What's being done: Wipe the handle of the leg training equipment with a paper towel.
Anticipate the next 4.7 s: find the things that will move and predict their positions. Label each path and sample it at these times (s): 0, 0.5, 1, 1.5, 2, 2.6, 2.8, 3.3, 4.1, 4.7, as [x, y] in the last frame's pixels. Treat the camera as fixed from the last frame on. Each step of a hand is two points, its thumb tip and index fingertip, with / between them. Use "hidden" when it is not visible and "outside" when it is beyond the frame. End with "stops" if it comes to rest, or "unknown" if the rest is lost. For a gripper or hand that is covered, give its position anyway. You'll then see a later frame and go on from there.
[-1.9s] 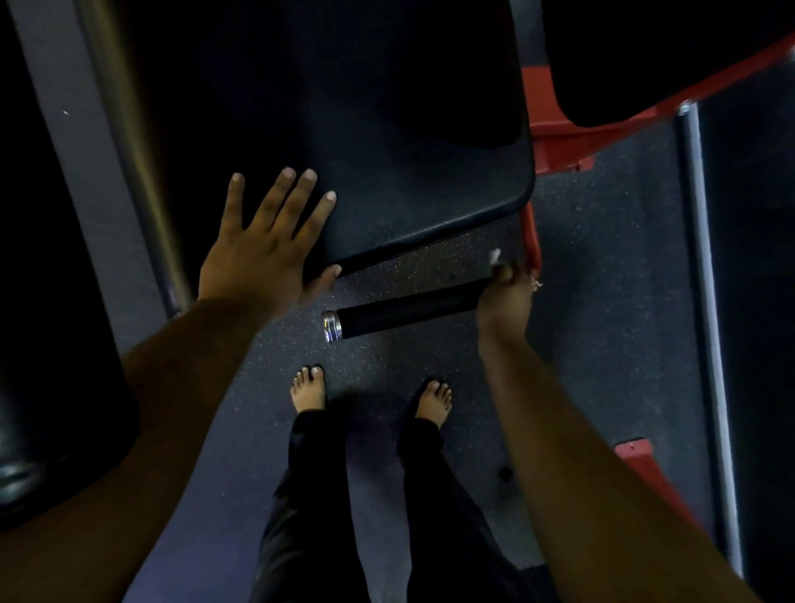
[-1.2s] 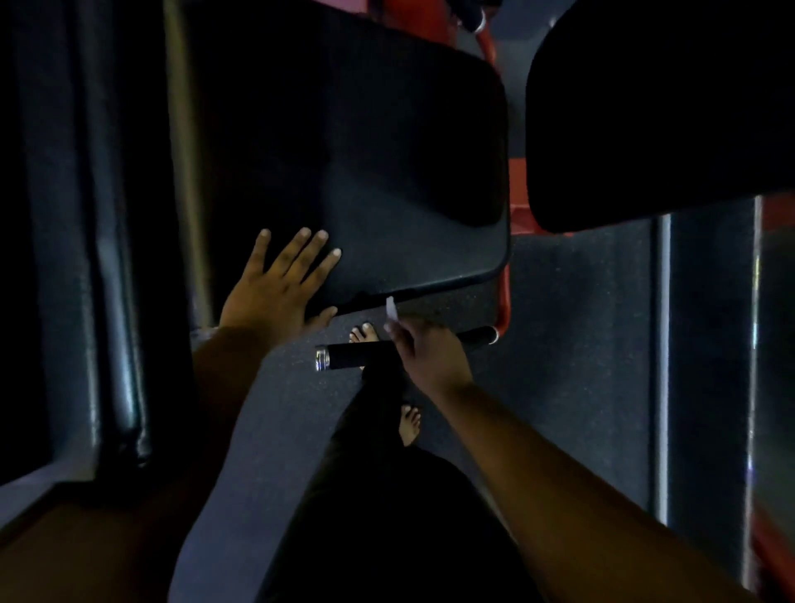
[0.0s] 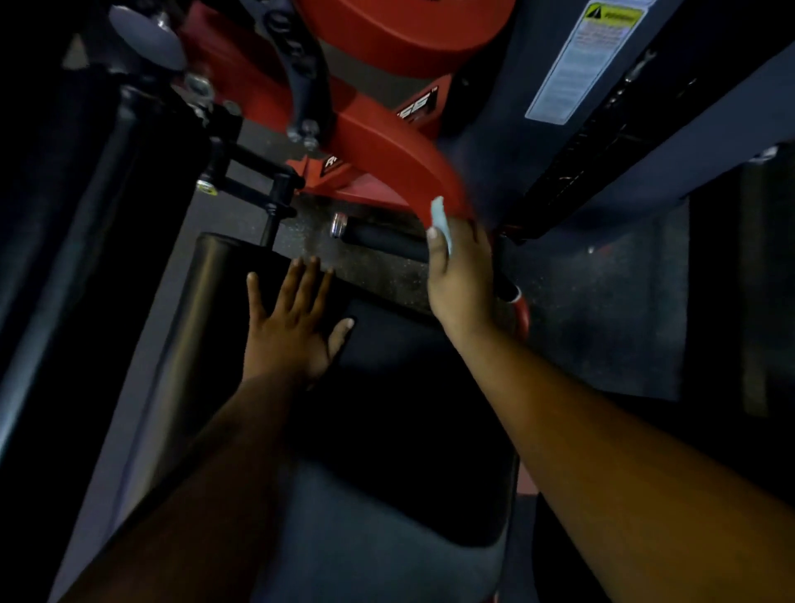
white paper towel: [440, 221] [433, 232] [484, 240] hidden hidden hidden hidden hidden [386, 257] [376, 257]
right hand: [436, 230]/[447, 209] [437, 236]/[444, 253] [488, 235]/[475, 248] [498, 264]/[490, 273] [493, 260]/[486, 281] [474, 234]/[480, 269] [380, 209]/[402, 232] [452, 223]/[456, 229] [357, 238]/[386, 245] [342, 227]/[367, 241]

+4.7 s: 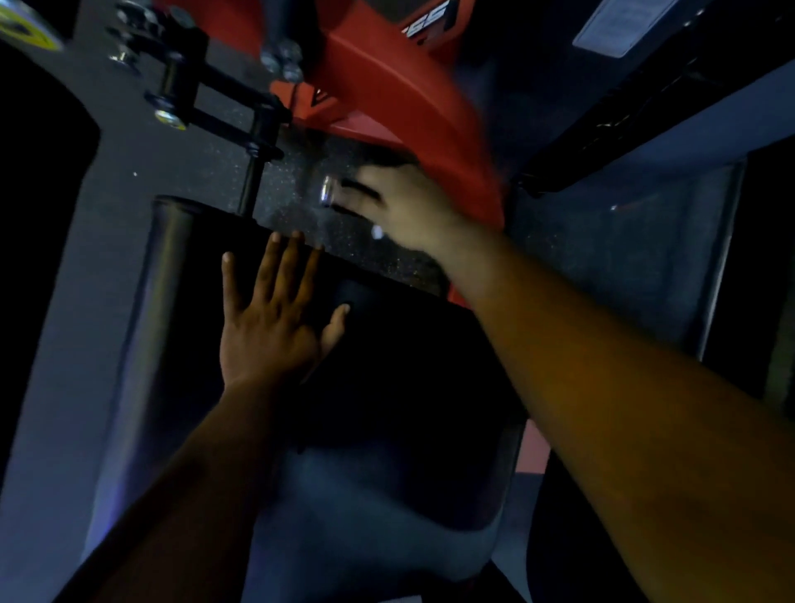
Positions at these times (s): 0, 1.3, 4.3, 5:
white paper towel: [378, 231] hidden [397, 222] [382, 227]
right hand: [337, 195]/[367, 209] [345, 221]/[367, 185] [426, 172]/[389, 200] [383, 220]/[387, 179]

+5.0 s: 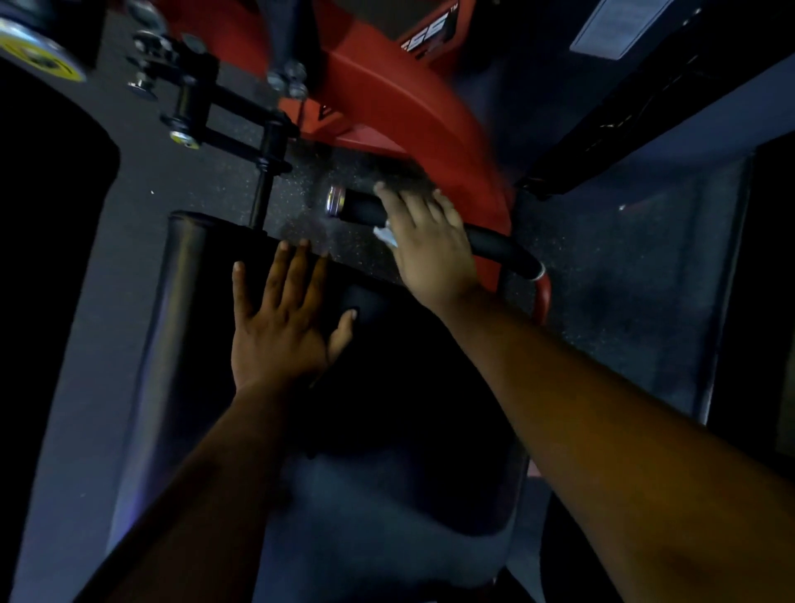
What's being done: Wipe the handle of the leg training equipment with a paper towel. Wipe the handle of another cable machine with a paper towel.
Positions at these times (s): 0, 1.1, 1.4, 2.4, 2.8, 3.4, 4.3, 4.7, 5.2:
white paper towel: [386, 235] outside outside hidden hidden hidden hidden hidden hidden
left hand: [346, 308]/[313, 252] outside outside unknown
right hand: [387, 229]/[391, 189] outside outside unknown

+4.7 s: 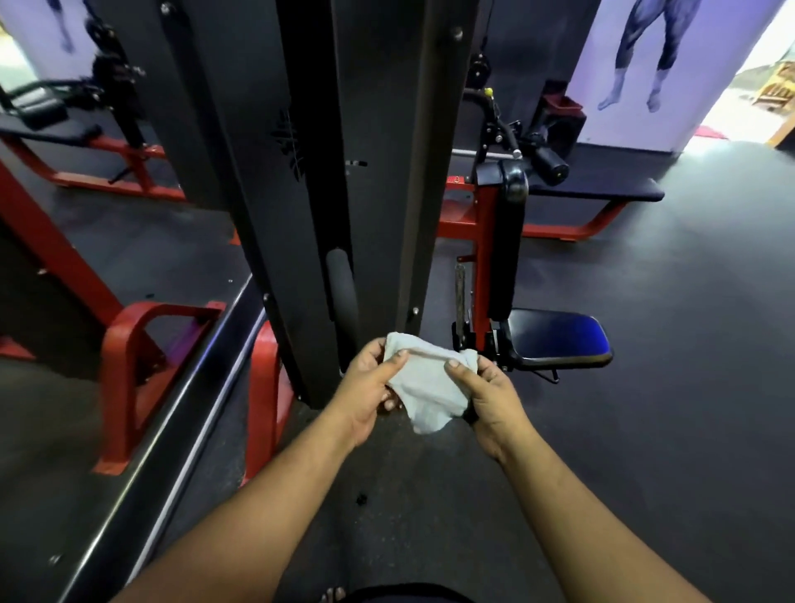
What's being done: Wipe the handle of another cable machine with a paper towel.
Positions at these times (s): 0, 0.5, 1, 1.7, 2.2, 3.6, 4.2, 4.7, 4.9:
white paper towel: [429, 380] [434, 350] [443, 308] [464, 319] [471, 308] [383, 315] [394, 325] [381, 345] [387, 345]
left hand: [404, 353]/[408, 350] [396, 313]/[404, 321] [408, 316]/[415, 279] [434, 317]/[433, 304] [431, 325]/[431, 324] [406, 277]/[399, 282] [388, 326]/[384, 313] [346, 323]/[372, 315] [376, 330]/[374, 309]
right hand: [449, 366]/[446, 360] [472, 335]/[464, 326] [483, 310]/[477, 292] [511, 302]/[491, 301] [516, 289]/[503, 281] [387, 318]/[390, 287] [404, 320]/[395, 302] [417, 329]/[390, 332] [415, 326]/[389, 319]

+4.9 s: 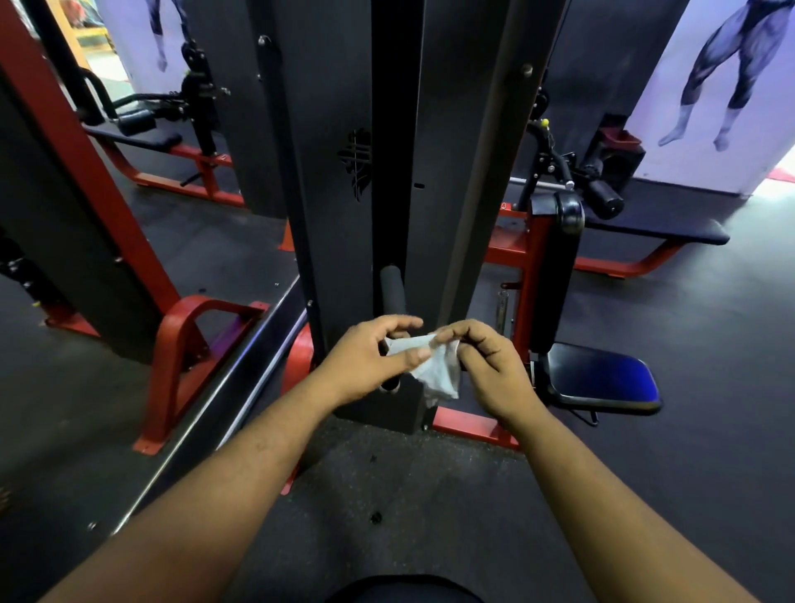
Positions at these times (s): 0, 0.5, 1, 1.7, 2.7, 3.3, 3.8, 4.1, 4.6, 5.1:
white paper towel: [434, 364] [445, 290] [385, 299] [386, 344] [413, 332] [411, 351] [410, 344] [409, 340] [412, 356] [379, 306]
left hand: [425, 348]/[424, 327] [379, 303]/[383, 285] [385, 271]/[364, 218] [403, 265]/[366, 223] [403, 272]/[365, 239] [399, 273]/[365, 239] [395, 276]/[355, 253] [401, 281]/[351, 263] [389, 350]/[353, 330] [383, 352]/[374, 337]
right hand: [463, 349]/[439, 339] [462, 298]/[452, 279] [402, 355]/[381, 312] [404, 392]/[383, 357] [391, 351]/[388, 332] [383, 377]/[392, 352] [387, 368]/[382, 353] [397, 368]/[388, 360] [411, 366]/[396, 359] [414, 335]/[380, 312]

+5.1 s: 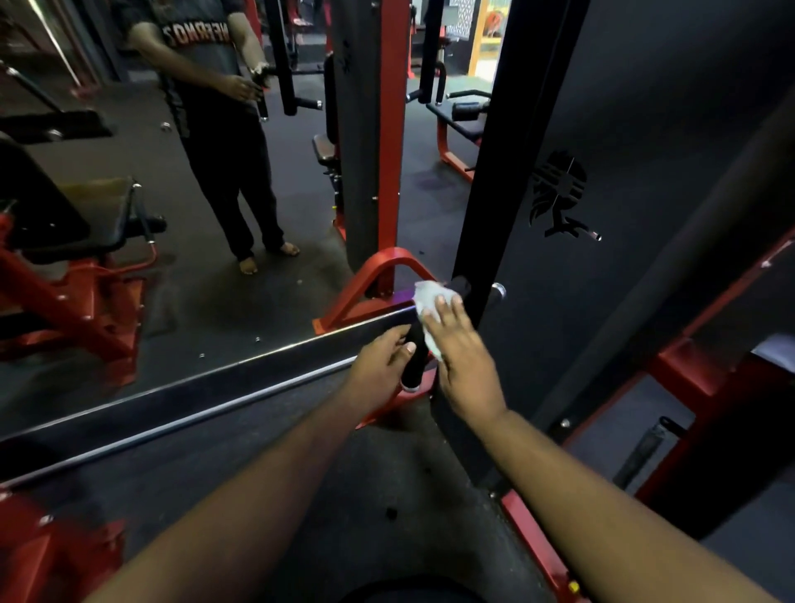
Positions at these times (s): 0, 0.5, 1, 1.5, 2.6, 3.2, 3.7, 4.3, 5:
white paper towel: [431, 306] [428, 297] [457, 309] [436, 321] [443, 283] [424, 302] [422, 396] [495, 290] [477, 302]
left hand: [409, 347]/[416, 331] [407, 345]/[414, 328] [406, 342]/[413, 322] [410, 347]/[406, 323] [406, 352]/[409, 330] [400, 364]/[401, 331] [379, 344]/[375, 320] [460, 288]/[446, 273] [457, 287]/[437, 285]
right hand: [449, 356]/[425, 310] [445, 341]/[421, 303] [459, 353]/[451, 310] [435, 273]/[418, 293] [466, 317]/[452, 268] [429, 304]/[417, 290] [433, 421]/[412, 405] [482, 316]/[466, 288] [485, 315]/[472, 300]

